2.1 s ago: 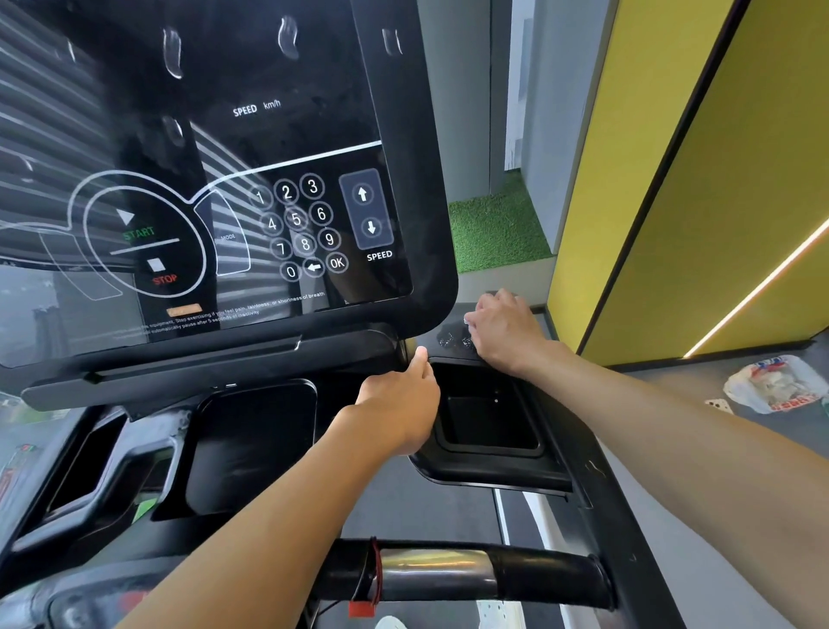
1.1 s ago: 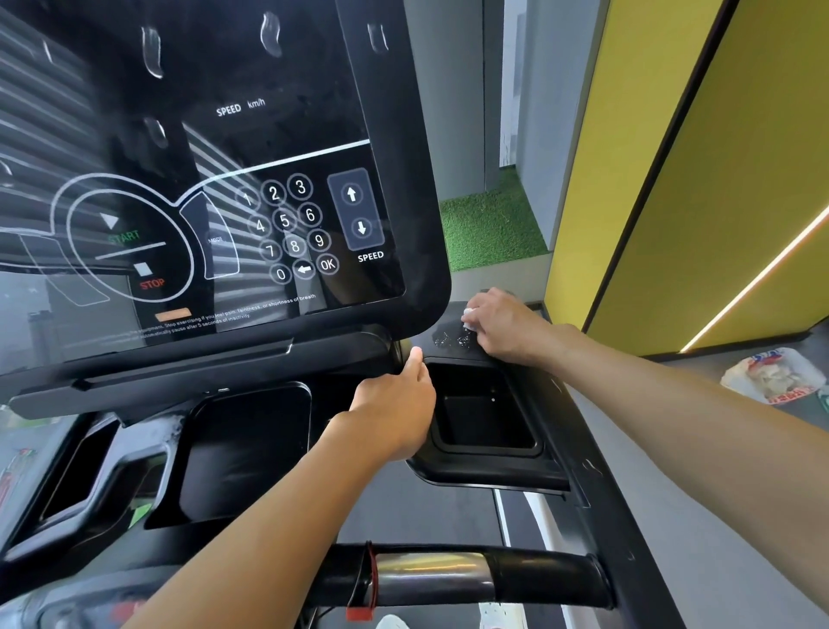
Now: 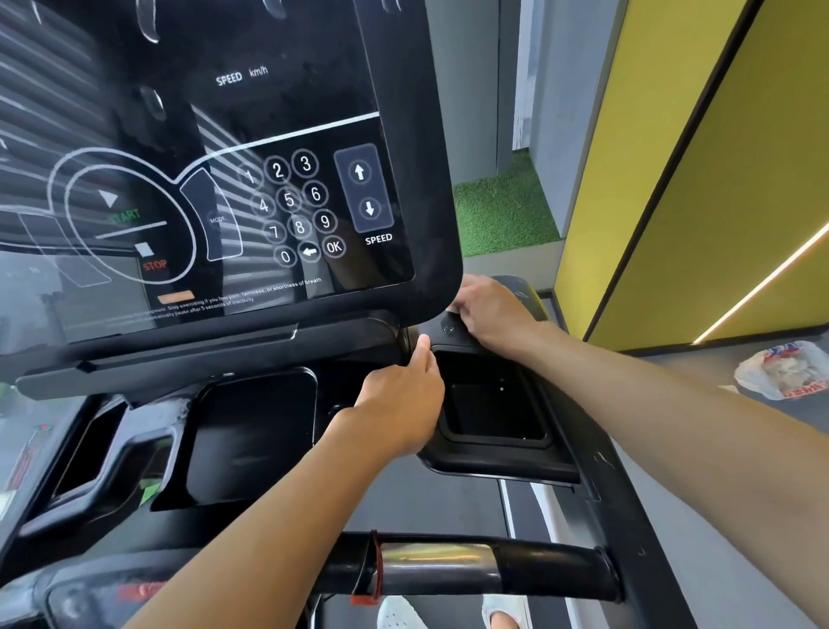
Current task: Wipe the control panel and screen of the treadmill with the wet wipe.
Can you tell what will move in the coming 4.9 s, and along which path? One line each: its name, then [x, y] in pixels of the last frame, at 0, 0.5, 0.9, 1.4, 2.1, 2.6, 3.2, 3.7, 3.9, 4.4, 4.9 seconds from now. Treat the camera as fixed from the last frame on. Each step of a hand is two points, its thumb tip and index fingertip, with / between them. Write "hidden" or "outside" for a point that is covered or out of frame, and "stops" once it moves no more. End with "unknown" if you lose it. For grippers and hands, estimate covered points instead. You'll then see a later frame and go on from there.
small white wet wipe: [453, 309] [436, 318] [421, 325] [420, 354] [494, 450] [496, 334] [531, 424] [461, 435] [418, 383] [402, 414] [403, 417]
left hand: [408, 395]/[435, 340] [408, 407]/[413, 391] [421, 419]/[427, 377] [421, 423]/[416, 391] [449, 429]/[436, 400] [460, 454]/[434, 395] [458, 451]/[436, 398] [372, 432]/[386, 374] [368, 439]/[379, 383] stops
right hand: [459, 304]/[451, 315] [443, 300]/[443, 311] [437, 321]/[431, 334] [435, 352]/[427, 364] [504, 449]/[483, 451] [511, 329]/[504, 327] [546, 420]/[535, 427] [467, 426]/[451, 424] [429, 377]/[416, 379] [414, 418]/[406, 425] [414, 418]/[399, 420]

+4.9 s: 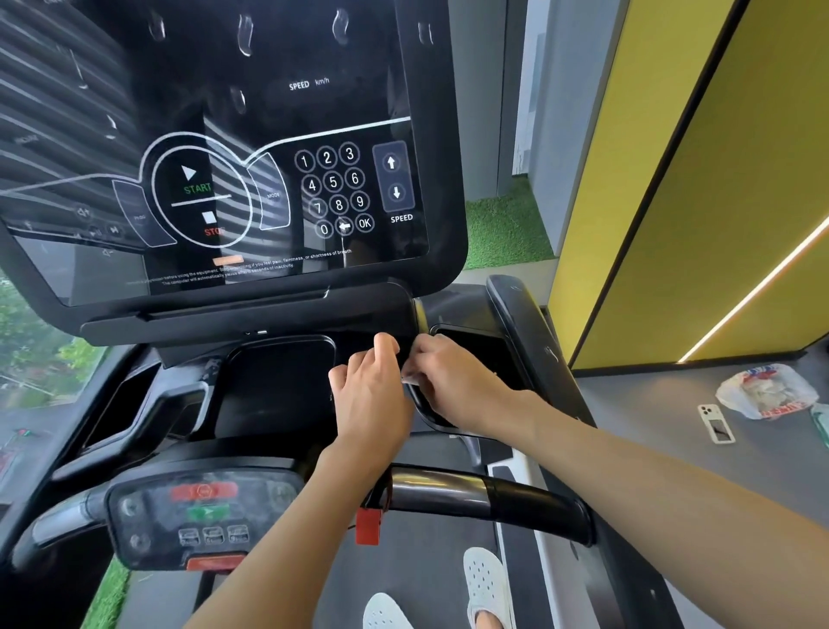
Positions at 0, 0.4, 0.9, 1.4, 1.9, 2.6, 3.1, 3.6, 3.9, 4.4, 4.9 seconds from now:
small white wet wipe: [411, 377] [446, 392] [428, 384] [403, 372] [318, 368] [373, 255] [432, 38] [414, 21] [402, 47] [412, 45] outside
left hand: [378, 392]/[392, 346] [380, 394]/[398, 351] [411, 384]/[431, 360] [414, 373]/[425, 394] [304, 376]/[316, 343] [317, 247]/[352, 227] [374, 79]/[401, 1] [377, 107]/[403, 21] [373, 110]/[403, 32] [375, 103]/[405, 37] outside
right hand: [420, 378]/[406, 380] [461, 392]/[441, 401] [467, 397]/[447, 406] [403, 366]/[391, 359] [306, 365]/[315, 361] [372, 255]/[372, 247] [437, 20]/[434, 27] [419, 6]/[434, 33] [419, 43]/[427, 62] [426, 30]/[433, 46] outside

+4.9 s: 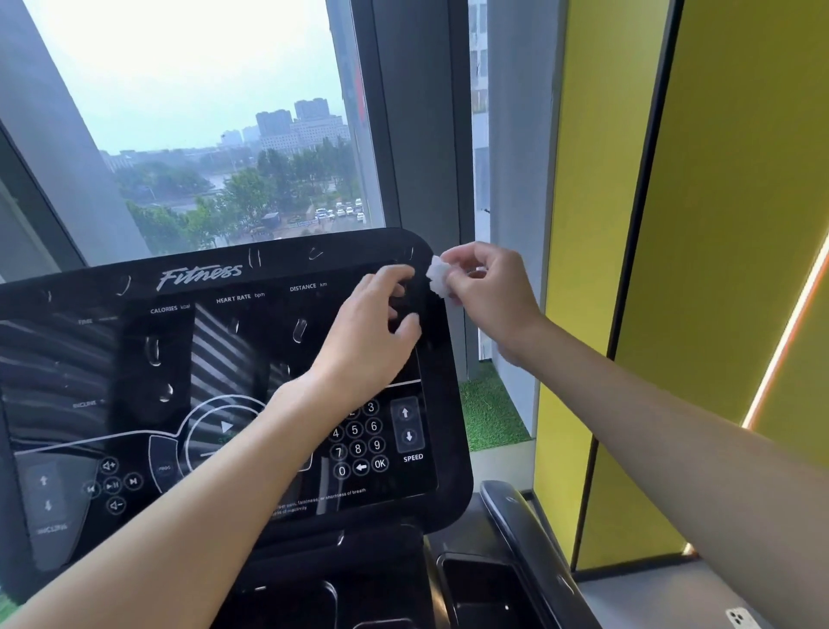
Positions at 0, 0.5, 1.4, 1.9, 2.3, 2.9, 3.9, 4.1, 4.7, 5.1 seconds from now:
small white wet wipe: [439, 275] [401, 249] [434, 268] [419, 264] [426, 267] [287, 219] [330, 251] [330, 254] [265, 260] [258, 251]
left hand: [411, 314]/[414, 272] [390, 253]/[393, 231] [408, 279]/[428, 285] [398, 267]/[414, 268] [409, 264]/[418, 268] [286, 219]/[279, 202] [320, 251]/[326, 247] [318, 255]/[325, 249] [260, 254]/[267, 249] [243, 242]/[254, 243]
right hand: [454, 272]/[442, 262] [444, 259]/[436, 253] [436, 269]/[429, 273] [433, 273]/[427, 269] [431, 277]/[421, 256] [388, 246]/[363, 217] [356, 243]/[333, 220] [360, 247]/[333, 220] [315, 263]/[286, 221] [319, 264]/[290, 222]

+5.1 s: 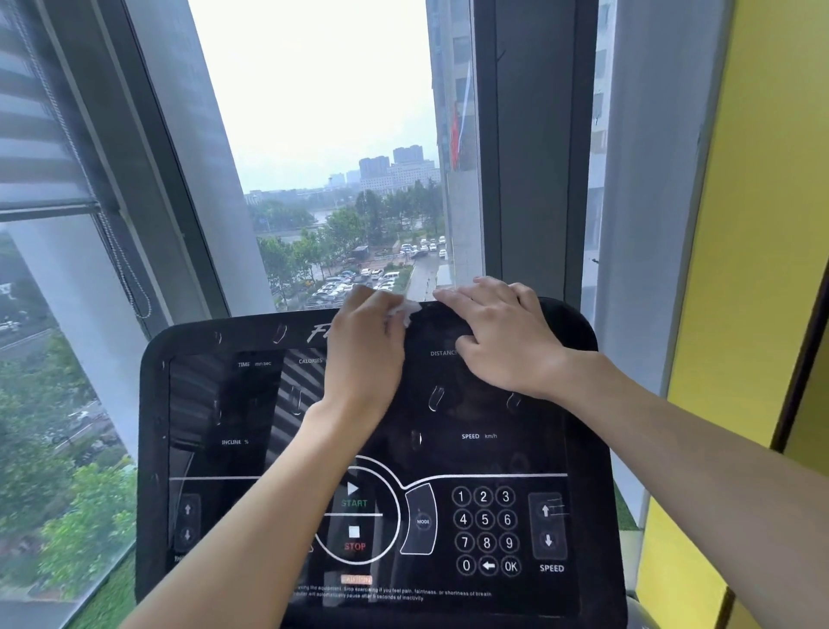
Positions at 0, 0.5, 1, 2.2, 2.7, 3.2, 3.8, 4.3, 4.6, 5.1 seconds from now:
small white wet wipe: [405, 311] [413, 295] [408, 319] [403, 305] [360, 301] [306, 310] [267, 329] [286, 314] [276, 321] [279, 308]
left hand: [393, 302]/[402, 303] [380, 315]/[402, 266] [343, 316]/[384, 290] [316, 313]/[365, 303] [275, 312]/[313, 305] [236, 311]/[278, 307] [228, 322]/[273, 304] [201, 322]/[256, 301] [202, 321]/[248, 306] [183, 324]/[233, 309]
right hand: [463, 329]/[436, 283] [423, 280]/[413, 277] [404, 330]/[408, 318] [400, 320]/[402, 300] [359, 318]/[351, 305] [302, 320]/[303, 321] [275, 340]/[266, 344] [286, 322]/[282, 327] [276, 328]/[271, 331] [278, 316]/[276, 321]

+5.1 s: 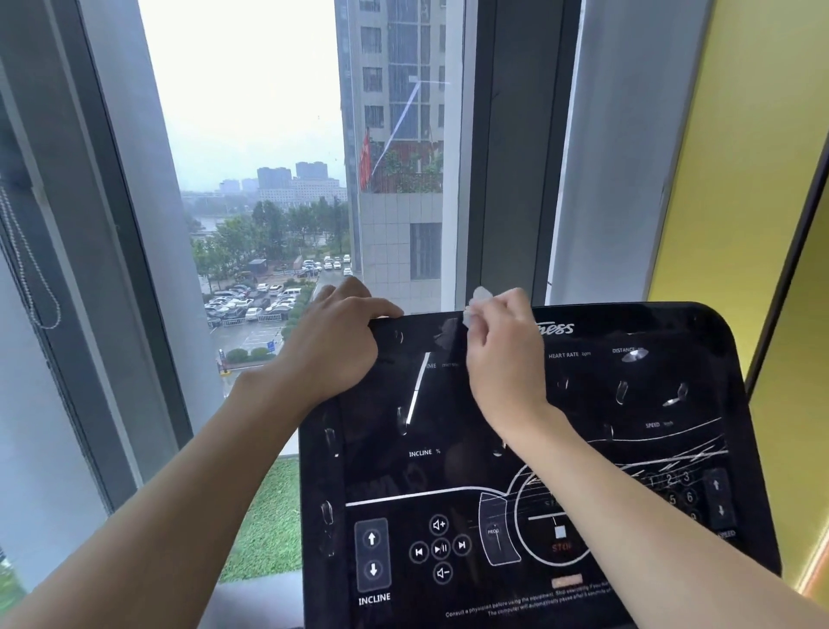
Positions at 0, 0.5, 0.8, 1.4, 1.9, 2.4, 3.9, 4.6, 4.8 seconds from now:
small white wet wipe: [475, 305] [448, 307] [421, 315] [392, 334] [388, 335] [382, 326] [369, 337] [314, 381] [318, 384]
left hand: [352, 322]/[404, 307] [324, 332]/[383, 314] [318, 324]/[375, 309] [322, 324]/[374, 306] [308, 342]/[363, 309] [283, 360]/[320, 319] [278, 381]/[303, 346] [274, 415]/[297, 376] [276, 414]/[297, 377]
right hand: [475, 313]/[468, 319] [451, 322]/[441, 322] [431, 327]/[417, 322] [405, 351]/[393, 345] [401, 350]/[389, 347] [390, 320]/[379, 321] [390, 363]/[367, 349] [352, 384]/[331, 384] [353, 394]/[336, 393]

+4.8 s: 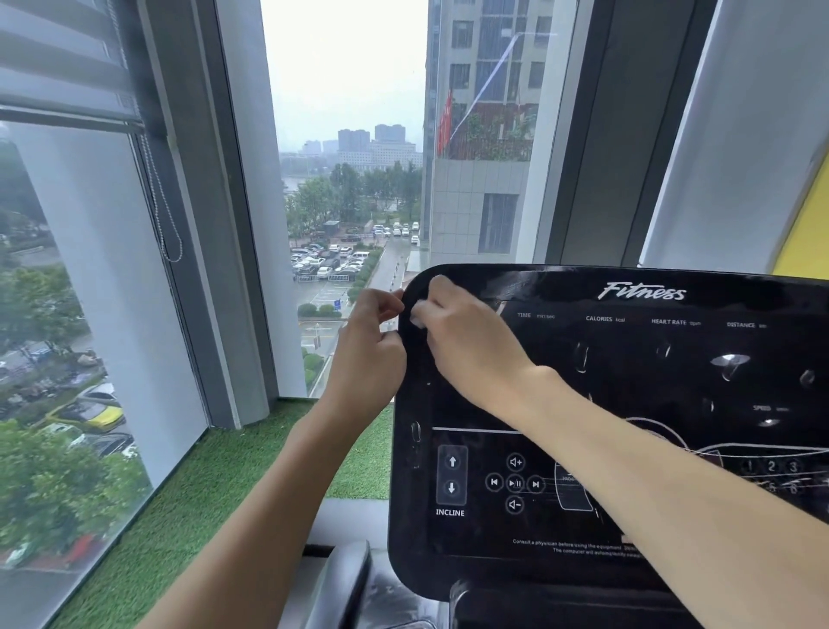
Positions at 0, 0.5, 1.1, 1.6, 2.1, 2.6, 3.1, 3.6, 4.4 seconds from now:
small white wet wipe: [417, 318] [420, 318] [412, 331] [433, 294] [436, 314] [431, 325] [432, 333] [429, 320] [424, 338]
left hand: [379, 339]/[402, 308] [378, 342]/[398, 316] [372, 358]/[392, 329] [393, 303]/[410, 292] [410, 307]/[423, 312] [381, 338]/[395, 312] [374, 348]/[394, 316] [373, 357]/[394, 322] [370, 382]/[399, 338]
right hand: [448, 332]/[433, 329] [437, 314]/[422, 311] [431, 327]/[418, 330] [444, 279]/[439, 260] [445, 315]/[427, 302] [446, 327]/[442, 333] [455, 358]/[437, 350] [460, 337]/[441, 333] [448, 360]/[430, 365]

